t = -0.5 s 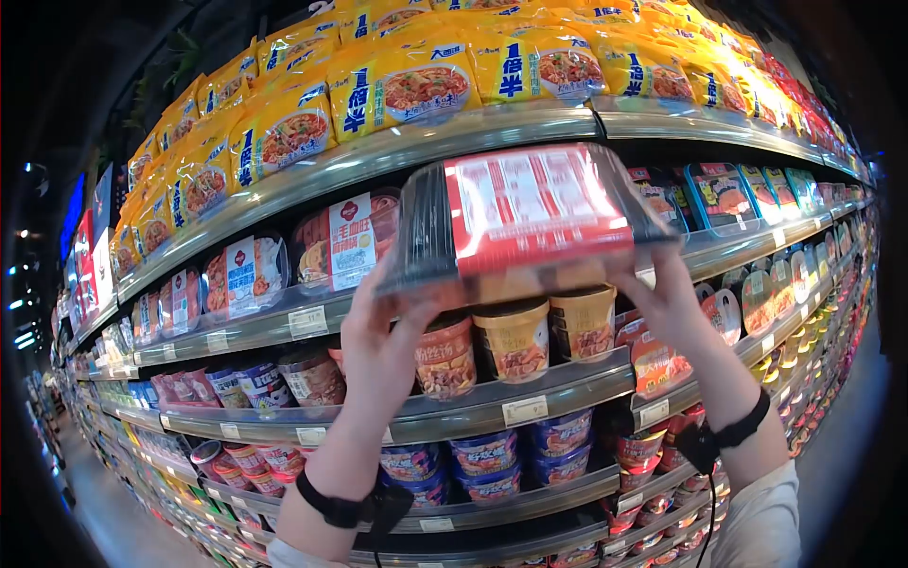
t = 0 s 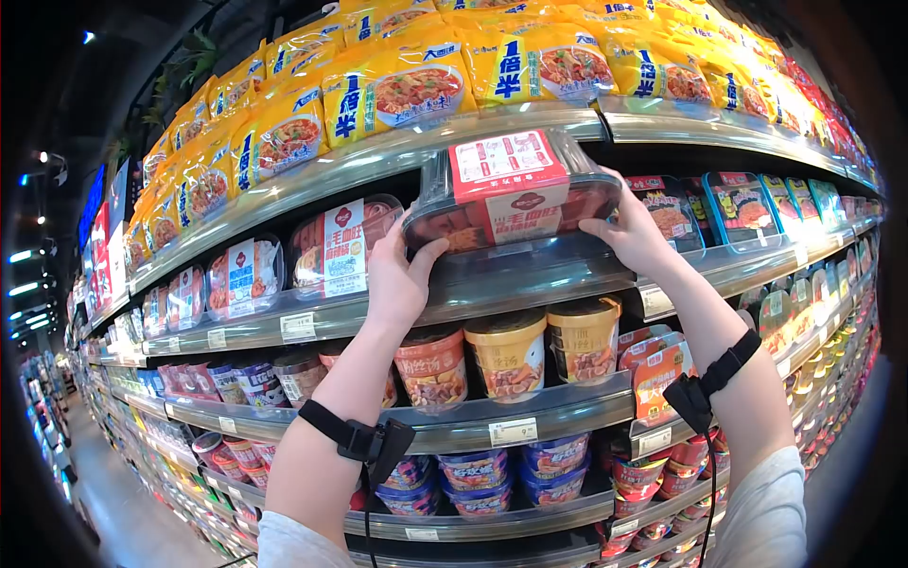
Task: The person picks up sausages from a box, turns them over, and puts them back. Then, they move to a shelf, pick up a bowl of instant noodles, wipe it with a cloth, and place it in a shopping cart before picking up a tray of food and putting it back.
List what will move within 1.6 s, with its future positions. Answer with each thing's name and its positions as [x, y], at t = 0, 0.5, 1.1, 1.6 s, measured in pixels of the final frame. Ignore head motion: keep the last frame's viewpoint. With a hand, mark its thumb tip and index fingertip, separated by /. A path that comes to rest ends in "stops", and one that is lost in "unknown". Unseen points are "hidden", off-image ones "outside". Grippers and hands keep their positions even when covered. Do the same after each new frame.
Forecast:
black food tray with red and white label: [511, 196] [510, 214] stops
left hand: [443, 246]/[432, 208] [442, 241]/[401, 212] [444, 246]/[433, 229] [435, 249]/[425, 228]
right hand: [589, 224]/[590, 167] [580, 195]/[592, 201] [583, 193]/[590, 202] [587, 199]/[593, 200]

